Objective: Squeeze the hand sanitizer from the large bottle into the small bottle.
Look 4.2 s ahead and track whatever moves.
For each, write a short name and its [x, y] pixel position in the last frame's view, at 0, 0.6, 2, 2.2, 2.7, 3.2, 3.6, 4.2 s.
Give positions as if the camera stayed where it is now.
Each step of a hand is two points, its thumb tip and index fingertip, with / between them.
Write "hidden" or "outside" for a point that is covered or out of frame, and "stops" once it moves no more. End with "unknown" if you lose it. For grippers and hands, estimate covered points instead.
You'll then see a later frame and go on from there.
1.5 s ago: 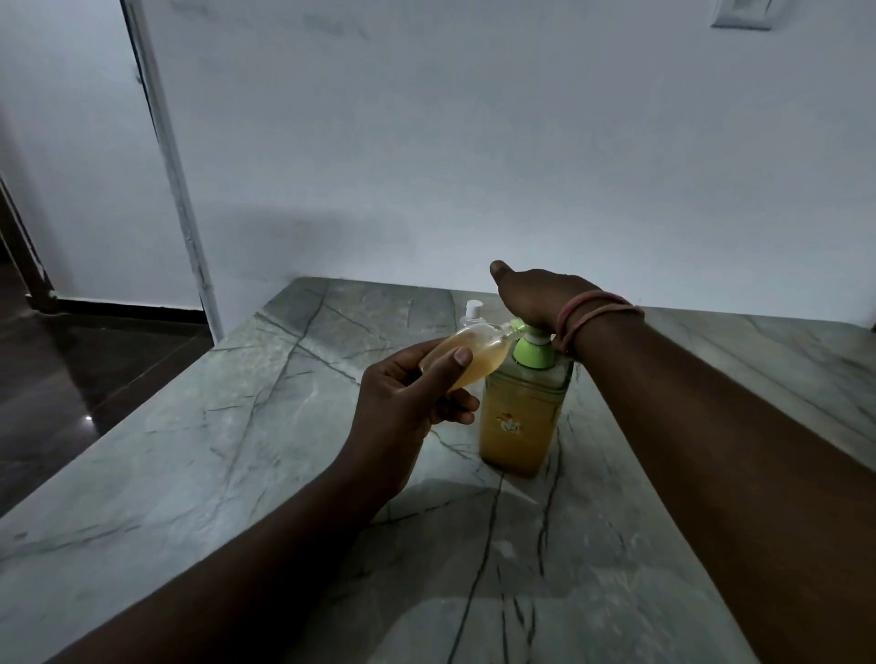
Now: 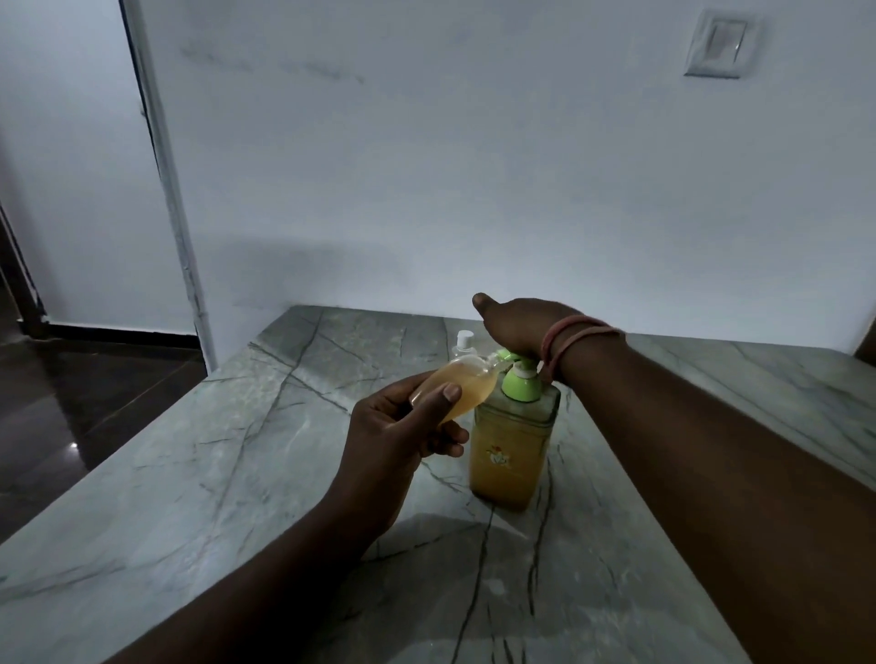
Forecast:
right hand: [482, 289]/[503, 317] [494, 295]/[503, 310] [480, 289]/[497, 345] [487, 291]/[503, 329] [483, 294]/[498, 343] [485, 293]/[505, 325] stops

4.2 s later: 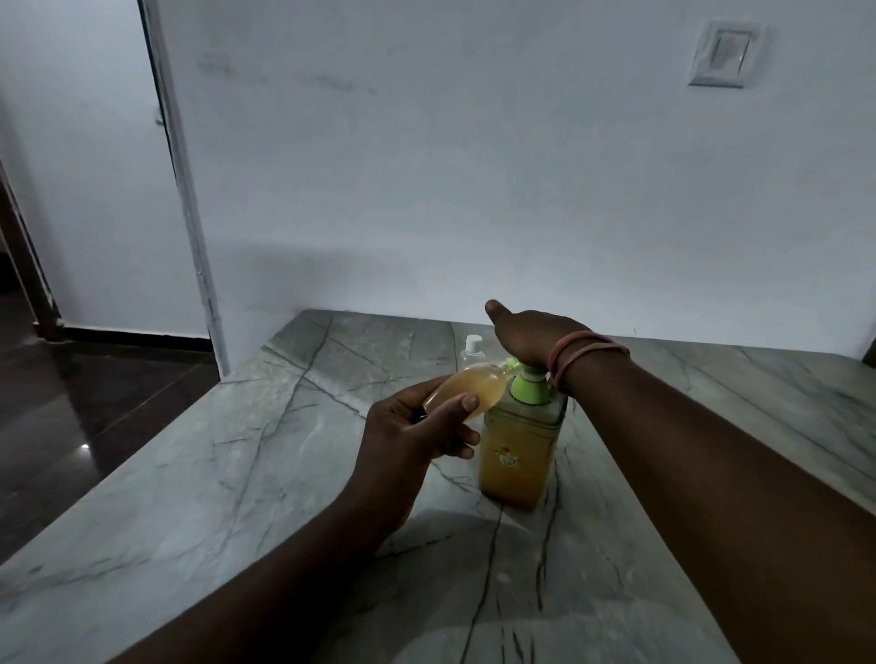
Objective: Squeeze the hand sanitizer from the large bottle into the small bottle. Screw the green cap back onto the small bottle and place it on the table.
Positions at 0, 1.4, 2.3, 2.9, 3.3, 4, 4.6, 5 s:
small oval clear bottle: [468, 392] [423, 382] [354, 365] [365, 367] [366, 372] [371, 367] [378, 380] [369, 381]
green cap: hidden hidden [419, 342] [386, 305] [387, 325] [397, 326] [387, 331] [380, 334]
large sanitizer bottle with green pump: [520, 444] [474, 446] stops
left hand: [472, 405]/[466, 376] [419, 384]/[437, 368] [361, 361]/[356, 350] [371, 363]/[369, 351] [369, 367]/[369, 353] [372, 367]/[374, 351] [384, 386]/[380, 365] [370, 378]/[375, 365]
right hand: [493, 299]/[509, 327] [463, 241]/[466, 288] [401, 352]/[412, 332] [367, 317]/[372, 296] [375, 337]/[364, 327] [352, 315]/[409, 328] [394, 338]/[402, 350] [370, 339]/[371, 337]

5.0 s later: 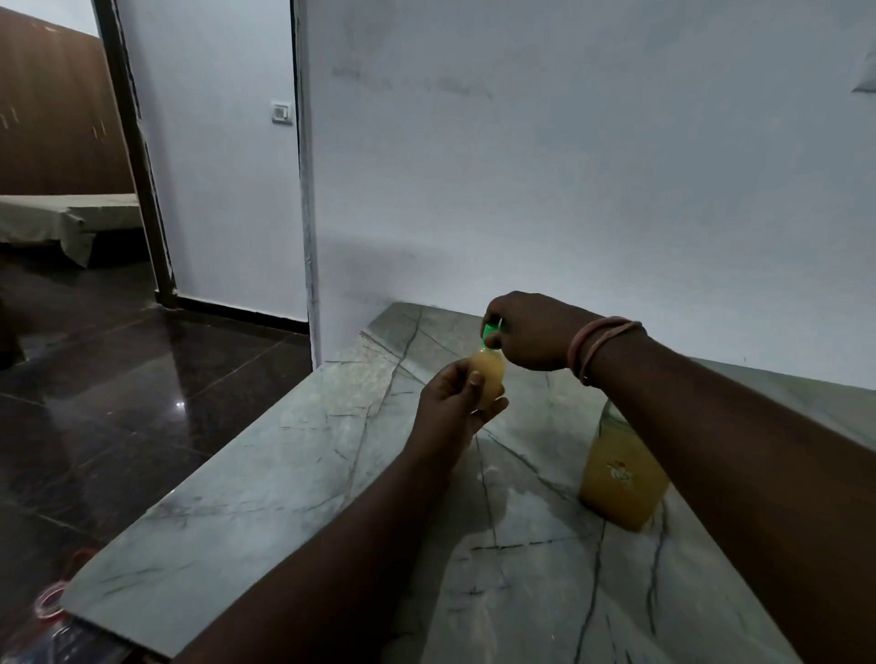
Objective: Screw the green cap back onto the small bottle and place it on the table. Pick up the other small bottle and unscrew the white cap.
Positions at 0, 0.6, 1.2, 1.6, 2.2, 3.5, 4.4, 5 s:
small oval clear bottle: [483, 378] [488, 375] [509, 375] stops
green cap: [490, 334] [499, 335] [510, 340] [516, 343] stops
small rectangular clear bottle: [568, 379] [568, 379] [568, 379] [568, 379] [540, 377] [500, 417] [475, 387] [511, 397]
white cap: [574, 353] [574, 353] [574, 353] [574, 353] hidden [498, 361] hidden hidden
left hand: [479, 375]/[483, 363] [486, 375]/[478, 354] [479, 385]/[470, 353] [479, 393]/[473, 355] [488, 371]/[495, 358] [485, 356]/[533, 433] [438, 350]/[494, 391] [508, 371]/[529, 391]
right hand: [487, 338]/[486, 336] [487, 341]/[506, 352] [514, 344]/[515, 339] unknown

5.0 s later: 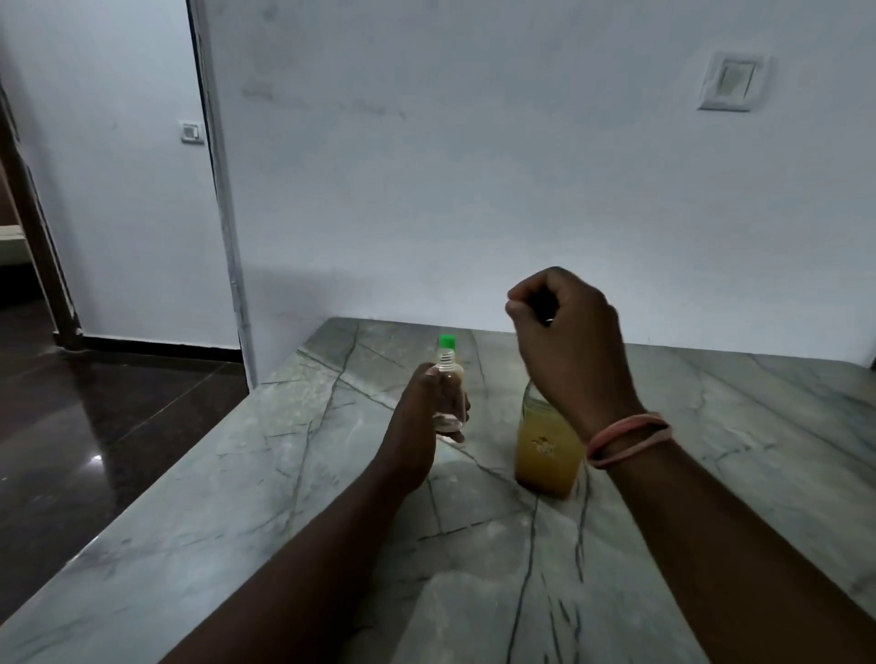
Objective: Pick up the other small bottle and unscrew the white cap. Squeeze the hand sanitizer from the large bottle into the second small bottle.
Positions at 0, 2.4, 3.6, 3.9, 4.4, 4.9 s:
small rectangular clear bottle: [448, 394] [512, 376] [515, 374] [513, 380] stops
left hand: [438, 368]/[460, 385] [490, 376]/[508, 365] [502, 373]/[510, 364] [491, 377]/[509, 365] stops
right hand: [517, 302]/[514, 300] [518, 325]/[530, 354] [553, 321]/[545, 342] [558, 336]/[549, 351] [546, 331]/[542, 348] [546, 337]/[545, 349]

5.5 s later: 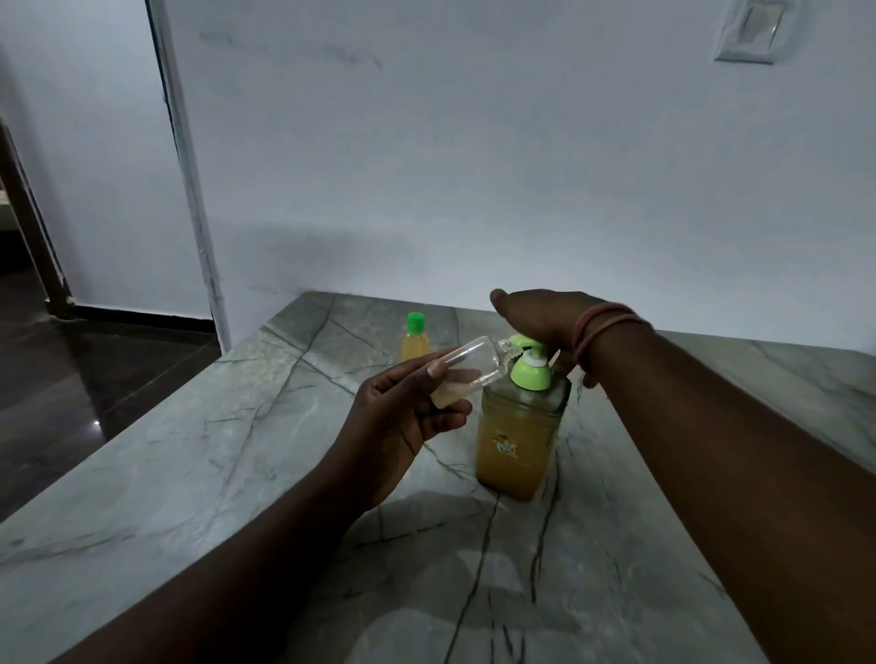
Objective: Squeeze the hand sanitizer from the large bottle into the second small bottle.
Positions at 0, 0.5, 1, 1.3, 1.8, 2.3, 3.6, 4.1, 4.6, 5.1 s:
left hand: [437, 368]/[467, 351] [445, 364]/[468, 350] [448, 366]/[469, 351] [447, 365]/[467, 349] [446, 365]/[467, 352] [447, 365]/[469, 353] [449, 367]/[470, 356] [447, 367]/[470, 355] [449, 367]/[470, 355] [456, 371]/[474, 356]
right hand: [502, 288]/[513, 309] [505, 294]/[507, 317] [513, 305]/[512, 330] [504, 291]/[511, 317] [501, 293]/[511, 315] [500, 288]/[512, 307] [497, 293]/[512, 306] [493, 284]/[513, 301] [488, 287]/[510, 306] [495, 281]/[518, 304]

